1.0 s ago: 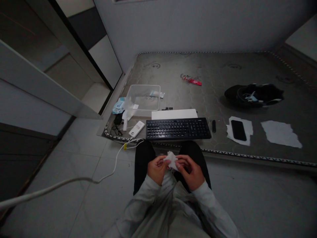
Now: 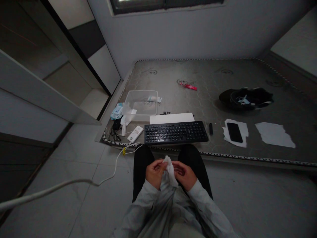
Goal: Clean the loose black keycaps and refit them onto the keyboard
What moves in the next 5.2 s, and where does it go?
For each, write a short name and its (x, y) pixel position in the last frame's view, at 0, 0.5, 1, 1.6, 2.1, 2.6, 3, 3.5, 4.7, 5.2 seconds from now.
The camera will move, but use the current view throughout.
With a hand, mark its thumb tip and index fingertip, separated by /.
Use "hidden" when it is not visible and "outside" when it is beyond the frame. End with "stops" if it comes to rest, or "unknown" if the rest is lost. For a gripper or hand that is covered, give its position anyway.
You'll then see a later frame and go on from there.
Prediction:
white cleaning wipe: (170, 171) (178, 172) (176, 171) (177, 172) (173, 168) (171, 169) (170, 167) (154, 164) (151, 164) (150, 164)
black keycap: hidden hidden hidden hidden (173, 164) (173, 166) (179, 162) (170, 152) hidden hidden
left hand: (167, 163)/(167, 162) (172, 167)/(171, 164) (171, 168)/(171, 165) (173, 169)/(171, 165) (169, 165)/(169, 163) (170, 166)/(170, 164) (163, 163)/(164, 162) (151, 161)/(150, 161) (147, 159)/(148, 159) (146, 160)/(147, 160)
right hand: (171, 172)/(168, 163) (173, 165)/(170, 163) (173, 165)/(170, 164) (176, 168)/(174, 160) (179, 166)/(175, 162) (174, 169)/(172, 163) (178, 165)/(179, 160) (169, 155)/(169, 149) (156, 131)/(156, 131) (156, 133)/(156, 132)

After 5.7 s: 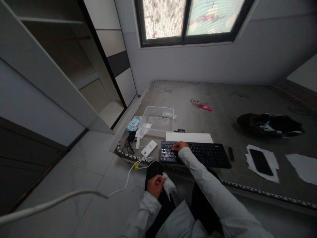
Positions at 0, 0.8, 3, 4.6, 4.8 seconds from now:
white cleaning wipe: (168, 185) (169, 187) hidden hidden (192, 179)
black keycap: hidden hidden hidden (197, 155) (211, 172)
right hand: (173, 150)/(174, 149) (173, 150)/(175, 149) (188, 128)/(188, 127) (197, 155)/(196, 155) (212, 175)/(209, 173)

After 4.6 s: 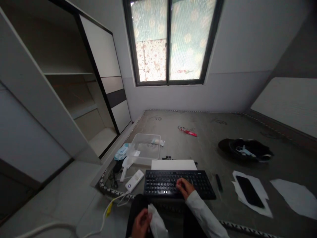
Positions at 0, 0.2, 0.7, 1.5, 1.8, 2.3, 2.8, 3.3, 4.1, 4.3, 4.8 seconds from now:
white cleaning wipe: hidden (167, 212) (185, 234) outside (182, 230) (183, 229) (183, 233) (186, 233) (183, 235) (184, 233) (183, 233)
black keycap: (178, 184) (183, 202) (188, 228) hidden hidden hidden hidden hidden (184, 227) (182, 226) (179, 222)
right hand: (177, 184)/(177, 185) (183, 205)/(182, 204) (192, 235)/(189, 231) outside/(190, 230) (190, 237)/(190, 223) (186, 227)/(182, 221) (182, 229)/(183, 222) (184, 222)/(193, 233) (184, 230)/(183, 227) (184, 223)/(182, 223) (182, 222)/(182, 222)

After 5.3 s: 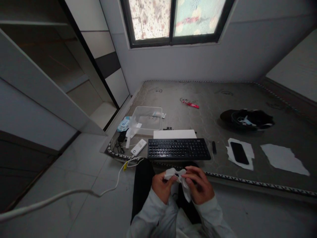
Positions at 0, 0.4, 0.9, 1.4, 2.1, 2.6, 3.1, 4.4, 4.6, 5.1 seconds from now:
white cleaning wipe: (181, 180) (175, 175) (174, 175) (170, 174) (164, 179) (159, 178) (158, 177) (159, 179) (159, 179) (162, 176)
black keycap: (177, 175) (178, 175) (179, 175) (177, 175) (160, 148) (156, 147) (155, 147) hidden hidden hidden
left hand: (177, 177)/(176, 173) (177, 177)/(177, 172) (179, 179)/(177, 173) (176, 178)/(176, 176) (162, 178)/(162, 179) (157, 177)/(158, 178) (156, 176)/(157, 176) (156, 179)/(156, 177) (155, 179)/(155, 177) (160, 176)/(159, 173)
right hand: (188, 179)/(183, 175) (186, 179)/(182, 174) (182, 178)/(180, 173) (178, 178)/(177, 171) (161, 149)/(160, 147) (156, 146)/(157, 147) (156, 146)/(157, 147) (157, 147)/(158, 147) (157, 146)/(159, 147) (164, 173)/(163, 174)

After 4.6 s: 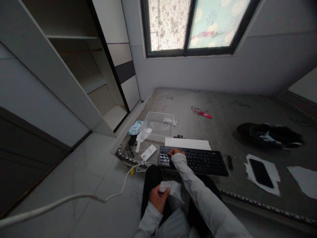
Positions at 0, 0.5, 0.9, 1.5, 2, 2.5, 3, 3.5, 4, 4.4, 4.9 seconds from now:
white cleaning wipe: (173, 190) (176, 187) (186, 180) (184, 175) (182, 174) (181, 172) (201, 190) (207, 226) (207, 233) (202, 225) (196, 219)
black keycap: hidden hidden hidden hidden hidden (186, 140) (200, 187) hidden hidden hidden hidden
left hand: (170, 188)/(169, 186) (175, 186)/(173, 183) (184, 181)/(180, 179) (180, 175)/(176, 174) unknown
right hand: (170, 153)/(171, 154) (178, 184)/(177, 184) (193, 174)/(191, 173) (185, 134)/(186, 134) (182, 133)/(183, 133) (187, 138)/(188, 139) (203, 188)/(202, 185) (205, 215)/(202, 212) (214, 222)/(206, 213) (209, 215)/(200, 211) (202, 203)/(197, 205)

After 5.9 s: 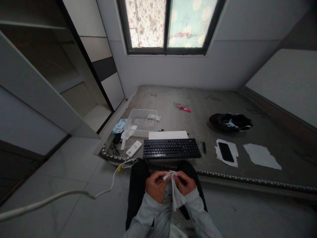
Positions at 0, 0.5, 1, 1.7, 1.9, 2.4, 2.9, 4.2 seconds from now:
white cleaning wipe: (175, 188) (179, 191) (180, 191) (177, 187) (174, 185) (175, 186) (174, 187) (175, 179)
left hand: (171, 176)/(170, 175) (174, 177)/(174, 178) (171, 176)/(171, 177) (170, 176)/(171, 172) (170, 176)/(170, 172) (170, 176)/(170, 172) (169, 175)/(170, 168) (149, 146)/(148, 146)
right hand: (173, 177)/(170, 175) (177, 179)/(177, 183) (175, 178)/(172, 173) (177, 175)/(173, 172) (174, 177)/(172, 172) (174, 176)/(173, 172) (173, 174)/(172, 172) (174, 169)/(175, 170)

